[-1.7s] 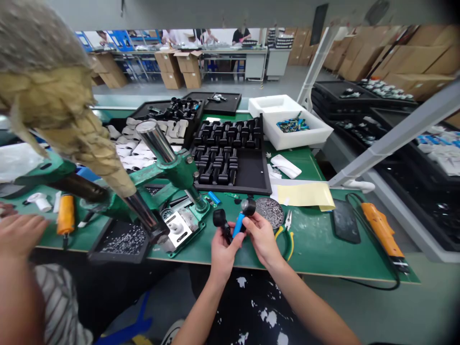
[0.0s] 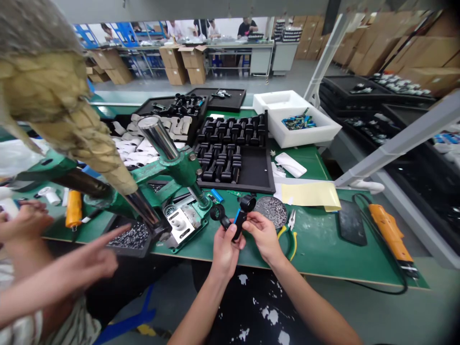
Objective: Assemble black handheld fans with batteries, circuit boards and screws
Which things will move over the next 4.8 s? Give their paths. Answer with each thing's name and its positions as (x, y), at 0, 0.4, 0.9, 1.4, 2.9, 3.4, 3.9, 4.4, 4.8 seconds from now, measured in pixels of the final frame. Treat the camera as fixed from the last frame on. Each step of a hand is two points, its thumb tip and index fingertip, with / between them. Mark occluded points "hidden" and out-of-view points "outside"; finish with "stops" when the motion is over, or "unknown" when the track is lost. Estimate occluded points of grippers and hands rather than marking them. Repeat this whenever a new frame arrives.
black fan housing cover: (222, 218) (223, 221) (230, 219) (233, 220) (257, 235) (261, 231) (263, 229) (261, 227) (264, 230)
black fan body with blue battery: (242, 215) (244, 216) (244, 219) hidden (260, 232) (262, 231) (265, 229) (263, 228) (266, 231)
left hand: (236, 223)/(236, 223) (238, 227)/(235, 225) (244, 227)/(244, 227) (237, 226)/(242, 223) (263, 246)/(262, 237) (262, 245)/(255, 231) (260, 246)/(254, 232) (255, 244)/(249, 227) (257, 247)/(252, 230)
right hand: (242, 223)/(244, 217) (249, 216)/(251, 201) (241, 220)/(241, 208) unknown

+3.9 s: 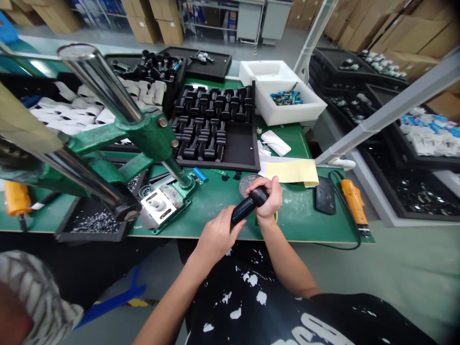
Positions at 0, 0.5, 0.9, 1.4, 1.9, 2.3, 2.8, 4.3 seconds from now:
black fan housing cover: (247, 205) (246, 204) (248, 206) (241, 216) (238, 213) (237, 219) (235, 220) (231, 220)
black fan body with blue battery: (249, 205) (247, 204) (250, 207) (242, 216) (239, 215) (238, 221) (236, 222) (231, 221)
orange electric screwdriver: (354, 204) (354, 204) (354, 204) (354, 204) (354, 204) (354, 204) (354, 204) (378, 197)
right hand: (279, 177)/(251, 190) (279, 178)/(253, 186) (278, 178)/(253, 189) (262, 198)/(237, 205) (256, 196)/(239, 203) (252, 200)/(235, 214) (249, 203)/(228, 212) (443, 215)/(393, 166)

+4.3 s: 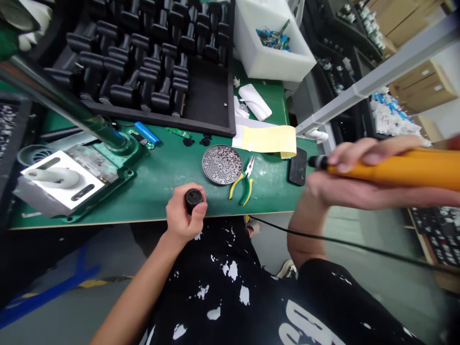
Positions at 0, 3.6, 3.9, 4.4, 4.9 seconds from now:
black fan housing cover: (193, 199) (191, 208) (190, 208) (181, 205) (196, 201)
black fan body with blue battery: (193, 200) (191, 208) (190, 208) (181, 205) (196, 201)
orange electric screwdriver: (402, 168) (299, 193) (310, 200) (317, 196) (248, 145)
left hand: (206, 201)/(201, 188) (213, 204)/(212, 203) (213, 206)/(213, 204) (200, 203)/(202, 201) (208, 206)/(204, 198)

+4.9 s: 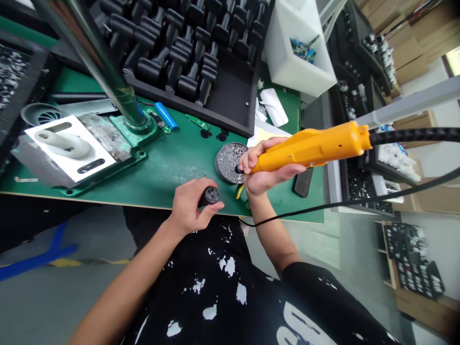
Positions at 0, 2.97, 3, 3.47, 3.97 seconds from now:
black fan housing cover: (210, 196) (182, 202) (190, 206) (198, 175) (173, 181)
black fan body with blue battery: (210, 196) (182, 202) (190, 206) (198, 175) (173, 181)
orange electric screwdriver: (305, 149) (337, 184) (333, 185) (319, 184) (326, 183)
left hand: (222, 202)/(217, 194) (173, 208)/(178, 198) (180, 211)/(188, 201) (196, 199)/(191, 182) (173, 199)/(167, 188)
right hand: (297, 173)/(265, 148) (321, 191)/(343, 183) (319, 193)/(339, 185) (310, 192)/(323, 185) (320, 180)/(337, 172)

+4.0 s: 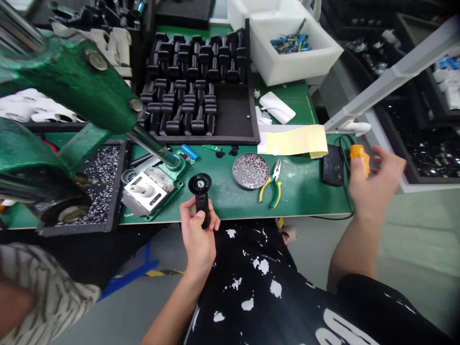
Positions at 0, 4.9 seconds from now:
left hand: (204, 211)/(199, 203) (215, 183)/(216, 176)

